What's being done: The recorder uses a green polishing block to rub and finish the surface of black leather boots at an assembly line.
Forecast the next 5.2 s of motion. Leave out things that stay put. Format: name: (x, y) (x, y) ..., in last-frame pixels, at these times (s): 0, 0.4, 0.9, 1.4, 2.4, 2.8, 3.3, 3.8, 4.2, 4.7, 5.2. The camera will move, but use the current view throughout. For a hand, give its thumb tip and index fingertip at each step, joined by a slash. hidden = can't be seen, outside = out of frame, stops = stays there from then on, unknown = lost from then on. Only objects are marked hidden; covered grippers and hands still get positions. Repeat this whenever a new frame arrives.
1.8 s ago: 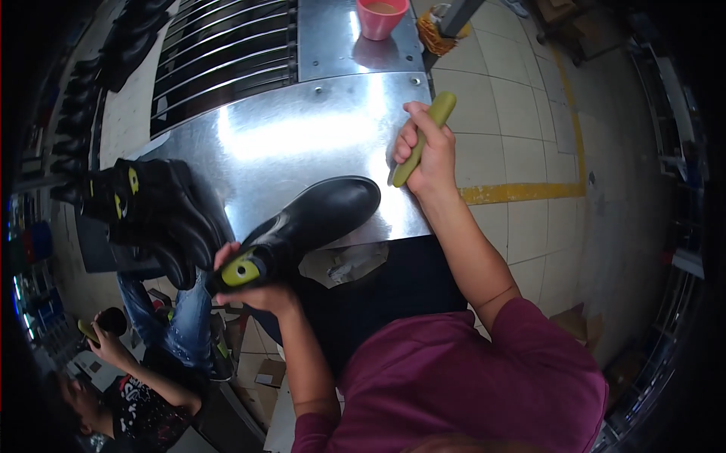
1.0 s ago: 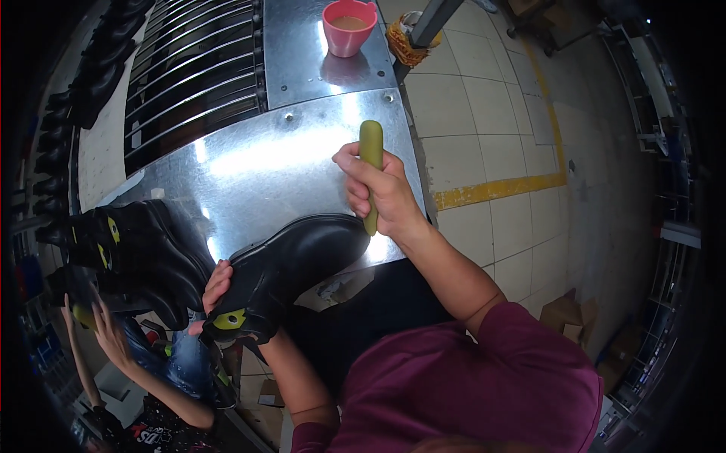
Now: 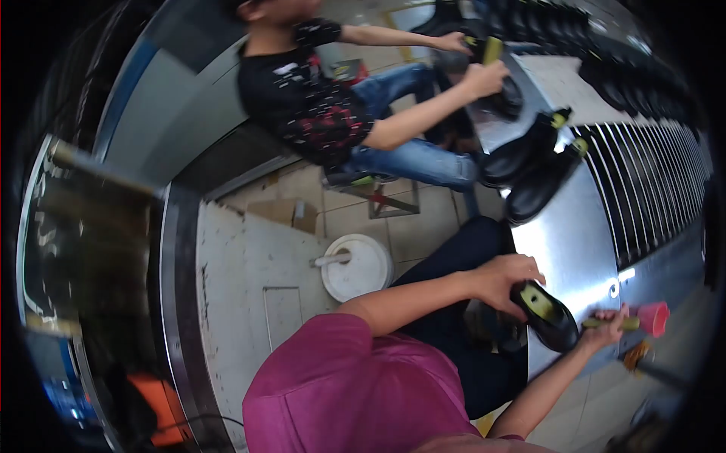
green polishing block: (610, 324) (609, 308) (608, 307) (611, 331) (605, 314) (606, 317) (621, 263) (614, 272) (604, 287) (614, 279) (606, 287)
black leather ankle boot: (548, 316) (486, 295) (119, 307) hidden hidden hidden hidden hidden hidden hidden hidden
black leather ankle boot: (542, 185) (542, 185) (542, 185) (542, 185) (527, 218) (539, 268) (545, 271) stops
left hand: (519, 317)/(539, 282) (471, 311)/(465, 279) (108, 298)/(106, 307) (123, 289)/(120, 303) (550, 188)/(546, 192) (537, 243)/(540, 245) (544, 254)/(545, 249) (545, 256)/(546, 251) (544, 258)/(546, 254) stops
right hand: (624, 305)/(621, 302) (622, 292)/(620, 290) (619, 289)/(617, 286) (621, 310)/(622, 304) (615, 295)/(611, 294) (616, 300)/(614, 297) (636, 251)/(623, 249) (627, 261)/(610, 262) (616, 280)/(601, 275) (633, 277)/(614, 268) (620, 283)/(605, 278)

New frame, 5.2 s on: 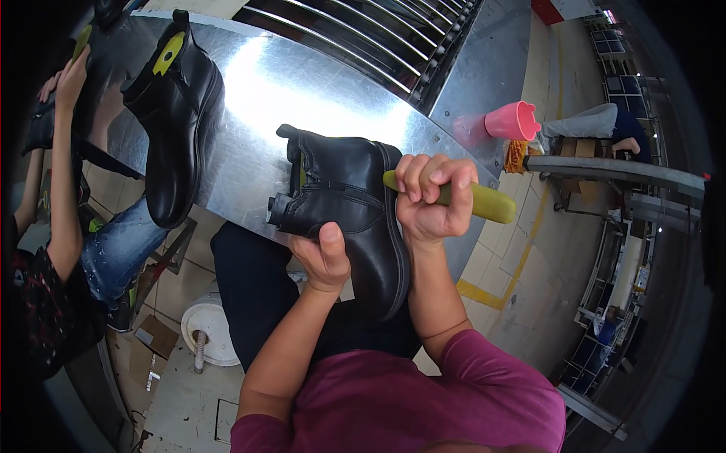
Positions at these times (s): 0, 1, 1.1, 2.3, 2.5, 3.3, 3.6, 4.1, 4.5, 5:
green polishing block: (449, 194) (445, 150) (447, 155) (447, 186) (445, 194) (345, 382) (434, 293) (410, 215) (392, 214) (402, 209)
black leather ankle boot: (346, 211) (345, 209) (345, 208) (333, 203) (331, 200) (329, 183) (253, 232) (240, 262) (250, 266) (262, 276)
left hand: (333, 223)/(335, 204) (328, 219)/(331, 198) (328, 220)/(329, 199) (319, 218)/(327, 186) (318, 216)/(324, 185) (324, 189)/(322, 181) (261, 286)/(232, 247) (284, 307)/(245, 255) (288, 300)/(254, 257) (285, 298)/(268, 270)
right hand: (469, 173)/(439, 182) (435, 113)/(426, 129) (443, 120)/(429, 134) (420, 161)/(414, 174) (415, 174)/(411, 185) (325, 372)/(329, 364) (405, 290)/(406, 276) (408, 181)/(396, 203) (377, 180)/(370, 194) (398, 179)/(391, 195)

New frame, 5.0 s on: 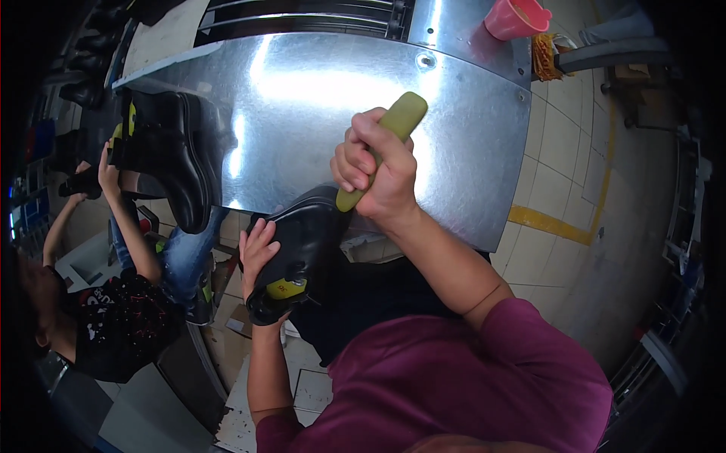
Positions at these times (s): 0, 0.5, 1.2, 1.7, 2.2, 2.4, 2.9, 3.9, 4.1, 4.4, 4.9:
green polishing block: (381, 152) (442, 163) (425, 138) (449, 128) (414, 148) (356, 134) (265, 133) (280, 131) (234, 144) (212, 162) (321, 29)
black leather ankle boot: (298, 249) (331, 237) (372, 226) (368, 226) (365, 230) (364, 224) (363, 215) (363, 216) (360, 212) (355, 216) (370, 213)
left hand: (304, 268)/(278, 245) (330, 271)/(322, 237) (371, 258)/(382, 238) (377, 261)/(383, 240) (379, 269)/(388, 253) (381, 267)/(392, 252) (377, 260)/(401, 249) (380, 256)/(403, 251) (382, 259)/(404, 251) (381, 258)/(400, 249) (376, 235)/(387, 202)
right hand: (363, 121)/(362, 140) (403, 146)/(404, 156) (387, 139)/(392, 147) (410, 111)/(414, 123) (371, 140)/(383, 148) (311, 146)/(331, 149) (221, 144)/(246, 138) (241, 132)/(266, 133) (206, 155)/(225, 150) (191, 180)/(207, 169) (245, 22)/(275, 31)

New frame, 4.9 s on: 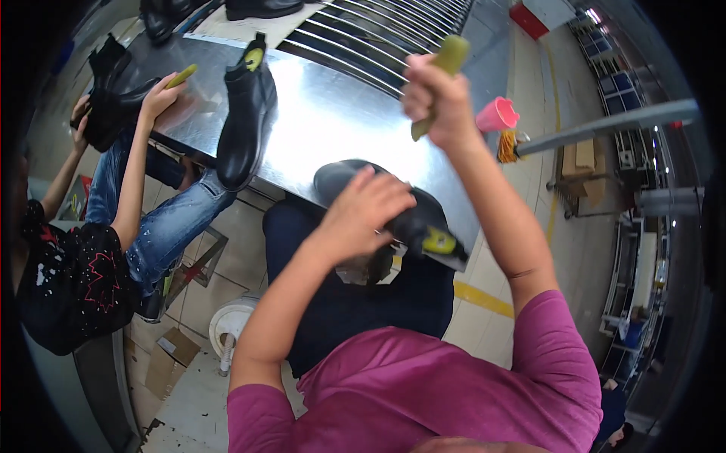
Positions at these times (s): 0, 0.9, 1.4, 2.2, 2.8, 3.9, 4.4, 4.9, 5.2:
green polishing block: (438, 88) (465, 203) (458, 193) (439, 151) (451, 151) (441, 161) (449, 160) stops
black leather ankle boot: (391, 212) (397, 171) (384, 172) (416, 175) (394, 207) hidden hidden hidden hidden
black leather ankle boot: (247, 116) (247, 116) (247, 116) (247, 116) (247, 116) (247, 116) (239, 110) (308, 188) (358, 197)
left hand: (388, 233)/(409, 202) (425, 235)/(434, 196) (431, 220)/(421, 184) (413, 204)/(418, 185) (387, 219)/(379, 165) unknown
right hand: (413, 66)/(413, 78) (471, 179)/(458, 179) (459, 171)/(453, 174) (433, 130)/(428, 135) (449, 132)/(443, 130) (443, 142)/(438, 143) stops

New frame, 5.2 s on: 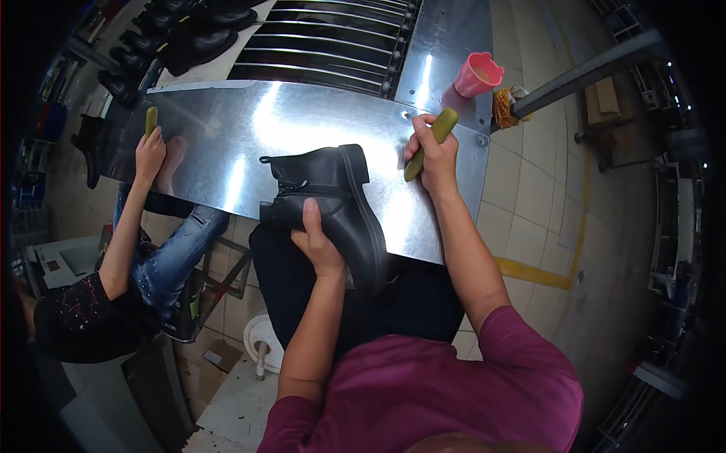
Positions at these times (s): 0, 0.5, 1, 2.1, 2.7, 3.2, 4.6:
green polishing block: (430, 145) (367, 129) (352, 99) (385, 152) (373, 113) (388, 146) (407, 133)
black leather ankle boot: (329, 210) (338, 208) (337, 208) (341, 208) (340, 207) (339, 206) (355, 208)
left hand: (310, 205)/(322, 195) (329, 209)/(318, 189) (330, 211)/(323, 195) (329, 211)/(321, 191) (330, 212)/(321, 190) (335, 209)/(327, 193) (348, 205)/(348, 192)
right hand: (416, 122)/(414, 122) (341, 105)/(344, 110) (327, 81)/(333, 83) (360, 140)/(364, 144) (350, 90)/(356, 96) (367, 125)/(371, 129) (385, 107)/(386, 112)

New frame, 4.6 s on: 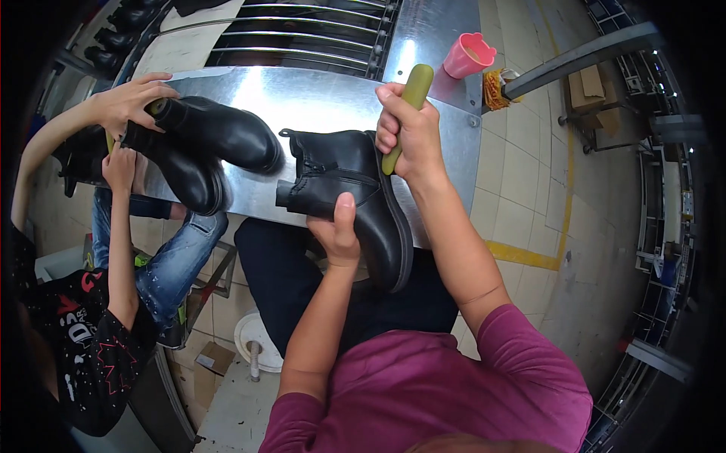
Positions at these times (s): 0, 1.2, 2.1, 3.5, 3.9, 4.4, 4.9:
green polishing block: (405, 118) (377, 89) (436, 143) (432, 146) (444, 183) (425, 205) (391, 173)
black leather ankle boot: (349, 198) (356, 197) (358, 197) (359, 197) (360, 198) (293, 240) (283, 247)
left hand: (345, 196)/(342, 182) (357, 200)/(350, 185) (355, 209)/(338, 183) (346, 205)/(345, 181) (347, 197)/(347, 176) (294, 268)/(261, 231) (300, 276)/(264, 241)
right hand: (382, 91)/(382, 95) (350, 77)/(356, 83) (429, 120)/(427, 134) (419, 117)/(405, 128) (444, 148)/(430, 161) (429, 170)/(404, 182) (386, 138)/(377, 161)

